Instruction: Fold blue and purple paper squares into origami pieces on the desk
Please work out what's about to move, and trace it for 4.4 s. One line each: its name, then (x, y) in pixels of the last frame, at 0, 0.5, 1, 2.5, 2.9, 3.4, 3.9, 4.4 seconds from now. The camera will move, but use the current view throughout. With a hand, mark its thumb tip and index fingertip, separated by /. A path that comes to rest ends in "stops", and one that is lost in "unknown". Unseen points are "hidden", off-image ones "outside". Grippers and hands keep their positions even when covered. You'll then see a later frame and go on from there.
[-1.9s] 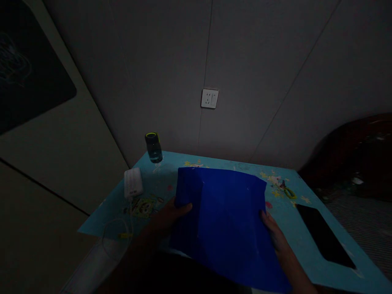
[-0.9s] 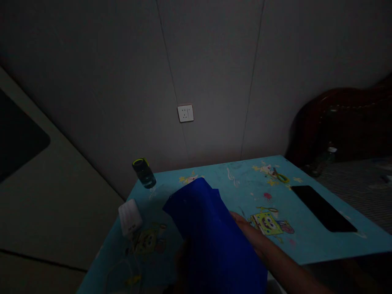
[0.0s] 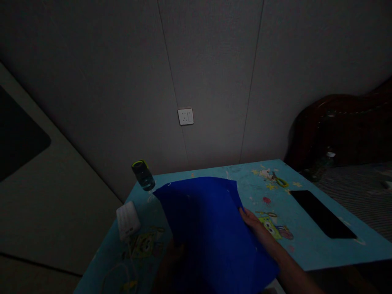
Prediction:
stack of blue and purple paper: (211, 233) (218, 226) (215, 224) (211, 209) (209, 213) (215, 243) (220, 236) (220, 239)
left hand: (189, 238)/(184, 223) (168, 203)/(165, 192) (186, 224)/(181, 215) (176, 226)/(180, 218) (200, 243)/(194, 226) (199, 240)/(201, 228) (201, 232)/(202, 218) (202, 233)/(205, 225)
right hand: (240, 205)/(233, 205) (253, 217)/(251, 210) (248, 214)/(244, 206) (245, 205)/(246, 199) (234, 226)/(237, 220) (246, 228)/(238, 228) (245, 225)/(242, 225) (241, 217)/(240, 215)

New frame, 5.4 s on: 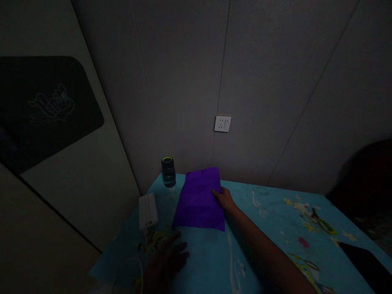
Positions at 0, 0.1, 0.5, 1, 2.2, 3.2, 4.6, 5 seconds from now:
purple paper sheet: hidden hidden (206, 198) (247, 223) (265, 290) (256, 263) (248, 269) (248, 267)
left hand: (171, 246)/(177, 232) (174, 249)/(182, 240) (187, 257)/(192, 254) (213, 254)/(217, 240) (226, 251)/(229, 236) (223, 260)/(241, 244) (238, 268)/(244, 260) (232, 264)/(239, 250)

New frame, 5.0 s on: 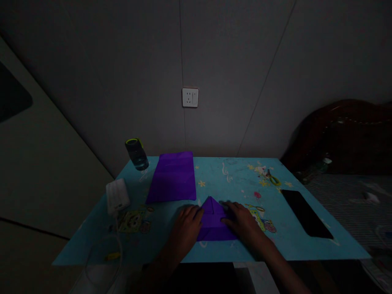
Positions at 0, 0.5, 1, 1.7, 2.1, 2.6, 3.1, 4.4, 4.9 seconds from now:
purple paper sheet: (213, 221) (215, 223) (218, 225) (211, 220) (212, 218) (210, 214) (211, 215) (214, 226) (213, 233)
left hand: (199, 222)/(205, 211) (199, 226)/(206, 206) (198, 226)/(206, 204) (192, 230)/(201, 227) (193, 229)/(202, 228) (191, 227)/(205, 225) (192, 223)/(199, 224) (191, 232)/(196, 225) (192, 253)/(196, 239)
right hand: (224, 219)/(222, 203) (226, 224)/(224, 208) (227, 224)/(224, 211) (236, 229)/(224, 222) (238, 216)/(235, 210) (228, 208)/(226, 200) (232, 215)/(221, 207) (236, 228)/(235, 225) (243, 259)/(236, 243)

